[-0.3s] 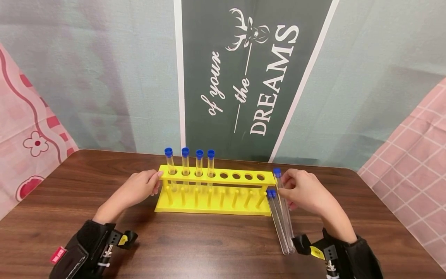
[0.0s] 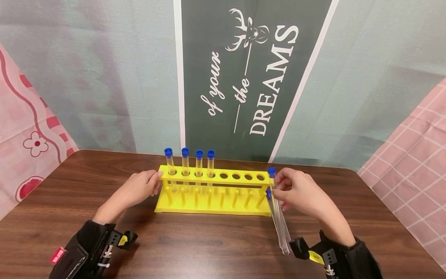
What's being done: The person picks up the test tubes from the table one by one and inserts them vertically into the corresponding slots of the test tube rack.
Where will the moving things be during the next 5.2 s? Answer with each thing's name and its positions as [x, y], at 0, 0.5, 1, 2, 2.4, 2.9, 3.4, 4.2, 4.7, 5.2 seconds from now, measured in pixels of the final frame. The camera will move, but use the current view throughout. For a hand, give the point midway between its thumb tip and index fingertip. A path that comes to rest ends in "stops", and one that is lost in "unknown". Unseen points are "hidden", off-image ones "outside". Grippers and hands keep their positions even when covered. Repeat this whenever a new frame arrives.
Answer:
clear test tube with blue cap: [276, 208] [269, 207] [260, 206] [255, 205] [254, 203] [252, 200] [249, 191] [241, 175] [238, 165] [236, 155]
right hand: [279, 192] [275, 195] [268, 197] [265, 201] [264, 199] [260, 195] [257, 186] [248, 168] [246, 158] [243, 147]

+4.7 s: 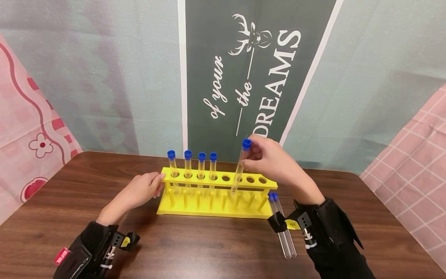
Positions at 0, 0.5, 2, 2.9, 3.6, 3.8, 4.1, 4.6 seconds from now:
clear test tube with blue cap: [240, 168] [238, 158] [229, 169] [228, 177] stops
right hand: [248, 161] [246, 150] [236, 160] [235, 169] [233, 170] [233, 170] [233, 172] [235, 173]

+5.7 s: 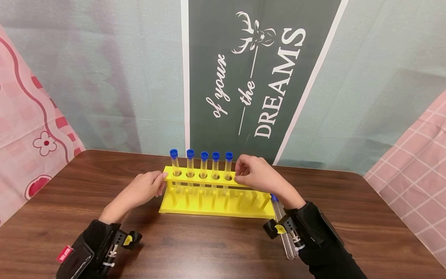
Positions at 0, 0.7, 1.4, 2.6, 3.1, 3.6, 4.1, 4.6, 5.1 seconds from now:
right hand: [241, 179] [243, 182] [251, 186] [267, 191] [276, 190] [284, 191] [288, 197] [288, 200] [289, 208]

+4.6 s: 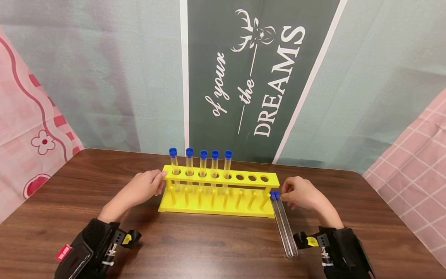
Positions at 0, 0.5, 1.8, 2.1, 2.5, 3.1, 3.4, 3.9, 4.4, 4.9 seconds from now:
clear test tube with blue cap: [286, 224] [286, 224] [288, 224] [289, 224] [291, 224] [293, 223] [294, 220] [295, 217] [292, 214] [284, 213]
right hand: [288, 199] [288, 206] [289, 211] [289, 212] [291, 213] [293, 212] [293, 210] [295, 204] [293, 201] [283, 201]

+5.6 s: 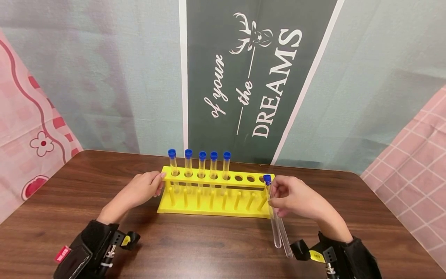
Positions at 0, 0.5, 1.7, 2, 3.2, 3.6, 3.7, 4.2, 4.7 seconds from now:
clear test tube with blue cap: [272, 212] [266, 211] [258, 207] [257, 207] [256, 205] [253, 204] [255, 203] [255, 198] [253, 190]
right hand: [275, 202] [270, 203] [265, 205] [265, 205] [261, 203] [260, 202] [261, 201] [262, 195] [260, 188]

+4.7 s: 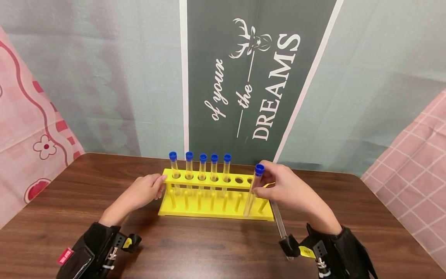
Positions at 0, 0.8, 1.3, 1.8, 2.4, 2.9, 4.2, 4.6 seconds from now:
clear test tube with blue cap: [253, 191] [252, 181] [252, 174] [251, 168] [250, 158] [247, 158] [242, 171] [241, 175]
right hand: [260, 190] [258, 178] [259, 170] [258, 163] [257, 153] [253, 152] [250, 167] [248, 171]

